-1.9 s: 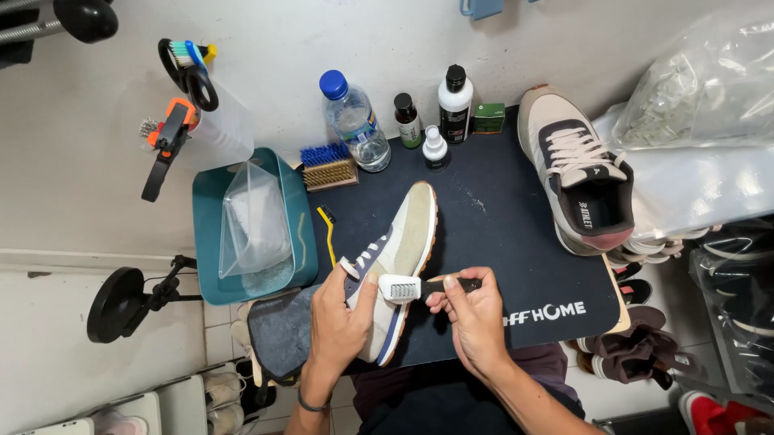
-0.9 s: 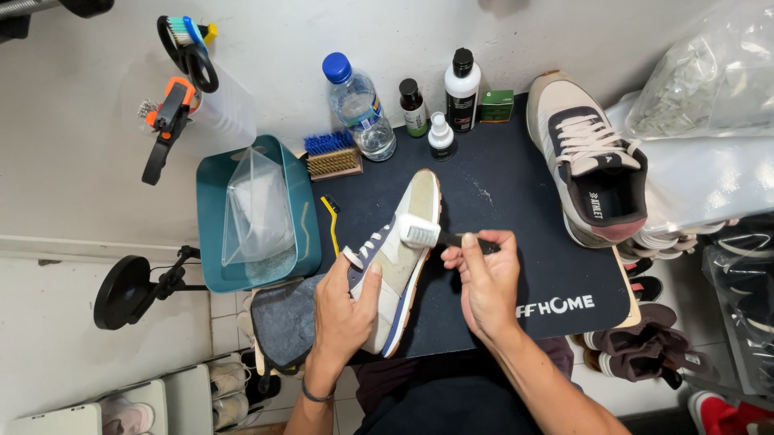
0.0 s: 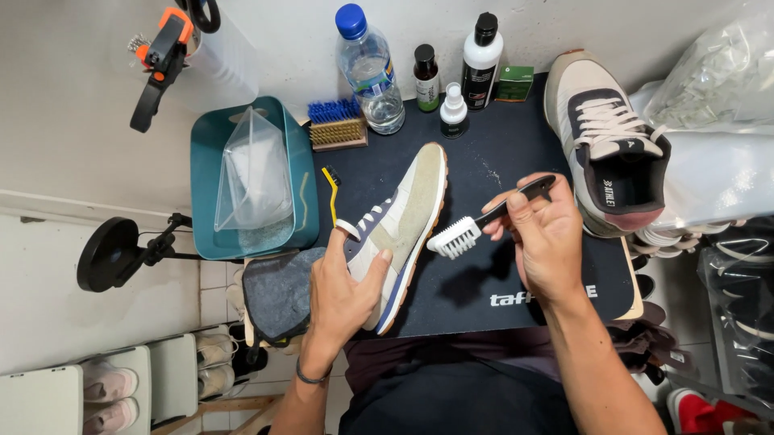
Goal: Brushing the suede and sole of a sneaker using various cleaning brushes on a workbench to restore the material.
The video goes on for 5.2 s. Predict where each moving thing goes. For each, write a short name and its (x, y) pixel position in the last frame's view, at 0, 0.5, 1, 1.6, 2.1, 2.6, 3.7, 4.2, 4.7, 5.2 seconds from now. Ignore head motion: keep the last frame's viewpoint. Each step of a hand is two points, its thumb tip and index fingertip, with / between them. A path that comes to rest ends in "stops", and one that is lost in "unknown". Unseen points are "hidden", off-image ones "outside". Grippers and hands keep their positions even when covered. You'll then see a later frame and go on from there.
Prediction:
beige and white suede sneaker: (393, 233) (396, 235) (397, 233) (395, 231) (392, 225) (395, 221) (392, 214) stops
white-headed suede brush with dark handle: (486, 221) (436, 209) (420, 223) (403, 253) (494, 229) (450, 248) (439, 238) (430, 248) stops
left hand: (387, 254)/(358, 220) (384, 257)/(365, 236) (379, 250)/(374, 240) (376, 251)/(371, 241) (370, 235)/(361, 210) (371, 224)/(363, 193) (384, 234)/(368, 216) (381, 235)/(370, 225) stops
right hand: (514, 193)/(525, 181) (443, 184)/(445, 131) (416, 222)/(427, 171) (391, 256)/(389, 220) (525, 233)/(529, 222) (466, 251)/(476, 250) (443, 251)/(445, 253) (428, 262)/(435, 269) (429, 263)/(437, 276) (429, 269)/(437, 282)

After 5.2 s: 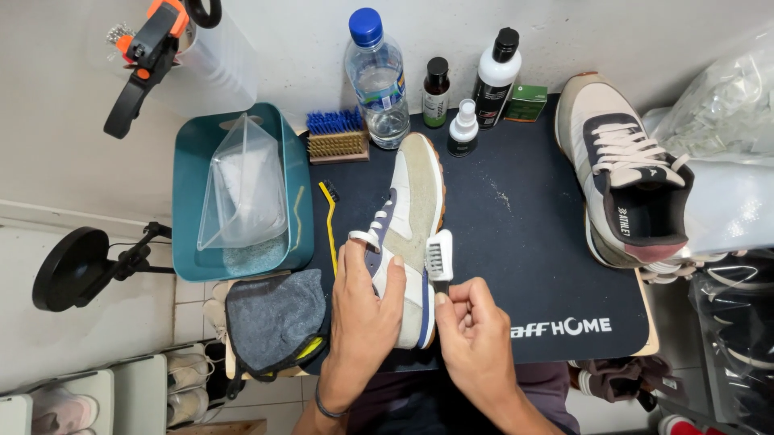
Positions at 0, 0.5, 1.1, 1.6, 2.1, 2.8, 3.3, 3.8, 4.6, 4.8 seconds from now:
white-headed suede brush with dark handle: (441, 280) (443, 283) (467, 235) (432, 267) (433, 259) (431, 279) (433, 282) (437, 263) (443, 273) (451, 215)
left hand: (391, 261)/(379, 249) (393, 262)/(379, 245) (387, 255)/(380, 238) (379, 252)/(369, 244) (378, 251)/(369, 233) (377, 250)/(371, 231) (378, 249)/(372, 233) (383, 253)/(375, 247) (386, 251)/(380, 241) (388, 251)/(382, 241)
right hand: (440, 299)/(448, 313) (444, 301)/(456, 320) (478, 238)/(477, 213) (439, 276)/(437, 279) (442, 271)/(440, 273) (446, 287)/(435, 269) (446, 300)/(437, 277) (446, 283)/(441, 260) (457, 291)/(451, 268) (459, 234)/(456, 214)

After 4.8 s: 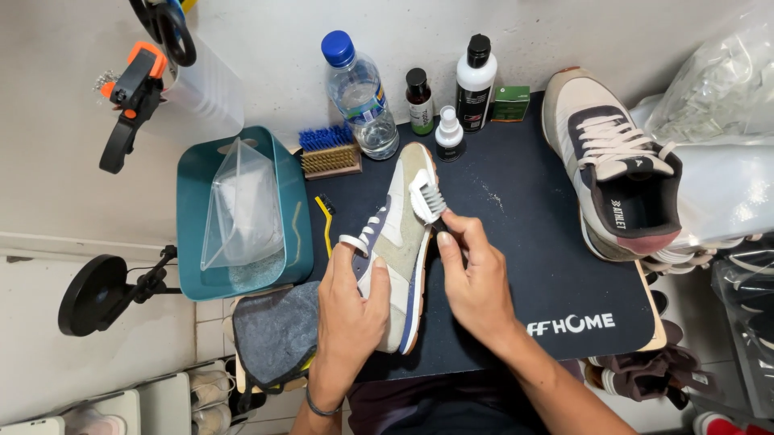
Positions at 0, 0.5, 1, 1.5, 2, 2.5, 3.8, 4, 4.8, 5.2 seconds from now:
white-headed suede brush with dark handle: (437, 220) (449, 236) (451, 267) (439, 292) (435, 287) (421, 279) (440, 264) (447, 247) (423, 298) (427, 278)
left hand: (375, 260)/(370, 250) (379, 263)/(373, 249) (380, 265)/(370, 254) (374, 261)/(370, 260) (376, 258)/(369, 260) (365, 255)/(363, 255) (377, 254)/(376, 232) (377, 255)/(378, 233) (376, 244)/(373, 244) (370, 245)/(367, 245)
right hand: (444, 239)/(442, 219) (455, 256)/(456, 230) (456, 286)/(455, 263) (452, 306)/(443, 281) (450, 303)/(436, 279) (435, 298)/(421, 272) (454, 275)/(443, 255) (459, 262)/(449, 242) (443, 312)/(427, 295) (445, 299)/(433, 273)

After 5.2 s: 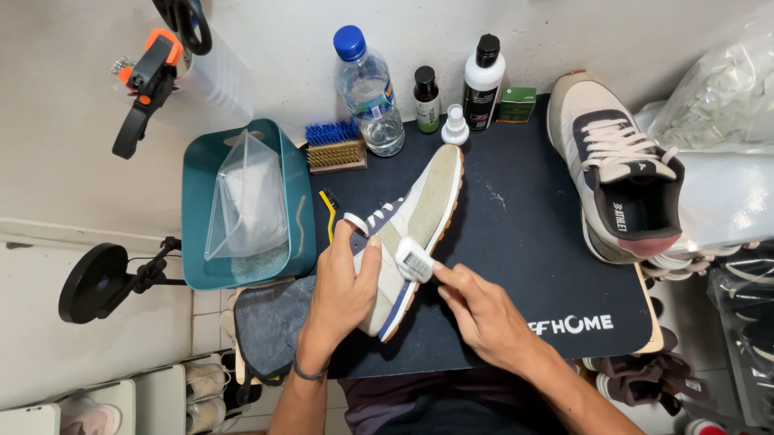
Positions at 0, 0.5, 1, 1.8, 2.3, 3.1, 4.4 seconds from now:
beige and white suede sneaker: (400, 239) (378, 236) (372, 249) (310, 247) (348, 241) (387, 230) (392, 229)
white-headed suede brush with dark handle: (429, 272) (505, 253) (495, 243) (516, 247) stops
thin yellow wire brush: (331, 219) (331, 219) (331, 219) (396, 219) (454, 219) (447, 262) (455, 290)
left hand: (372, 239)/(369, 239) (355, 251)/(350, 245) (350, 280)/(340, 282) (288, 284)/(278, 273) (325, 265)/(319, 253) (366, 242)/(361, 242) (374, 247)/(367, 242)
right hand: (445, 295)/(434, 269) (511, 272)/(513, 247) (487, 257)/(484, 243) (375, 230)/(357, 218) (457, 234)/(450, 205) (446, 267)/(428, 260) (448, 293)/(430, 293)

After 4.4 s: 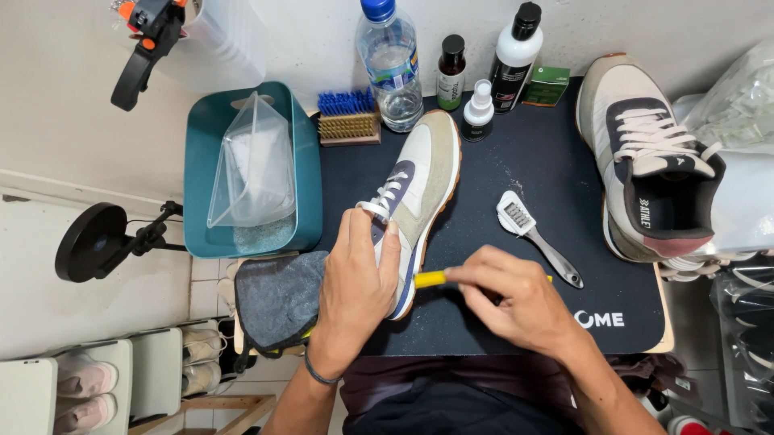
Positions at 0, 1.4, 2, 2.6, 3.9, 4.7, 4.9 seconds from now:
beige and white suede sneaker: (409, 210) (407, 209) (404, 210) (405, 211) (366, 205) (371, 207) (364, 204)
thin yellow wire brush: (467, 278) (458, 304) (455, 274) (453, 291) (582, 267) (564, 278) (564, 278)
left hand: (389, 228)/(381, 222) (388, 225)/(378, 218) (381, 223)/(372, 218) (384, 228)/(375, 231) (368, 237)/(353, 228) (377, 246)/(364, 242) (369, 238)/(352, 233)
right hand: (462, 282)/(444, 280) (448, 309)/(435, 313) (451, 279)/(432, 275) (448, 300)/(431, 285) (595, 287)/(584, 259) (554, 265)/(557, 270) (439, 328)/(430, 303)

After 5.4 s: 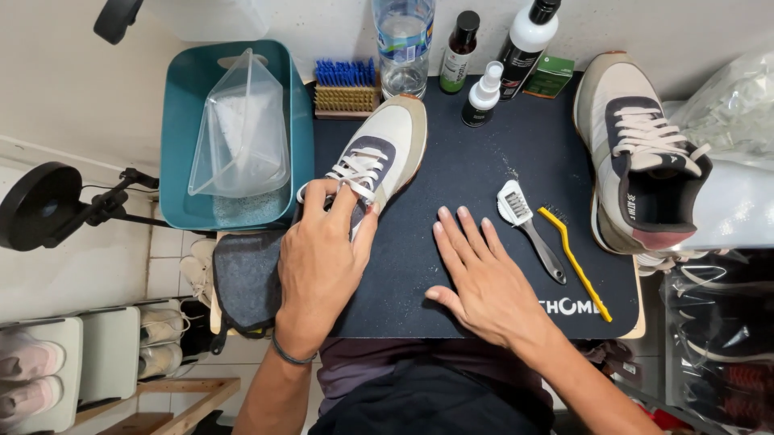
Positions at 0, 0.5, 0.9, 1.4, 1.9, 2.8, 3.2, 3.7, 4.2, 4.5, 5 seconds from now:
beige and white suede sneaker: (363, 176) (367, 177) (367, 180) (370, 183) (373, 194) (367, 199) stops
white-headed suede brush with dark handle: (530, 230) (530, 230) (530, 230) (530, 230) (530, 230) (530, 230) (534, 228) (561, 229) (576, 242) stops
left hand: (372, 210)/(356, 200) (378, 213)/(365, 209) (379, 216)/(363, 207) (387, 220)/(371, 211) (399, 226)/(379, 217) (432, 312)/(421, 290) (447, 300)/(413, 252) (525, 219)/(482, 176) (510, 258)/(469, 210) (546, 208)/(509, 160) (531, 243)/(494, 195)
right hand: (424, 294)/(436, 226) (432, 258)/(429, 207) (396, 366)/(377, 309) (391, 383)/(370, 321) (393, 369)/(370, 315) (429, 298)/(414, 248) (531, 235)/(545, 223) (560, 235)/(570, 241) (577, 246)/(582, 247) stops

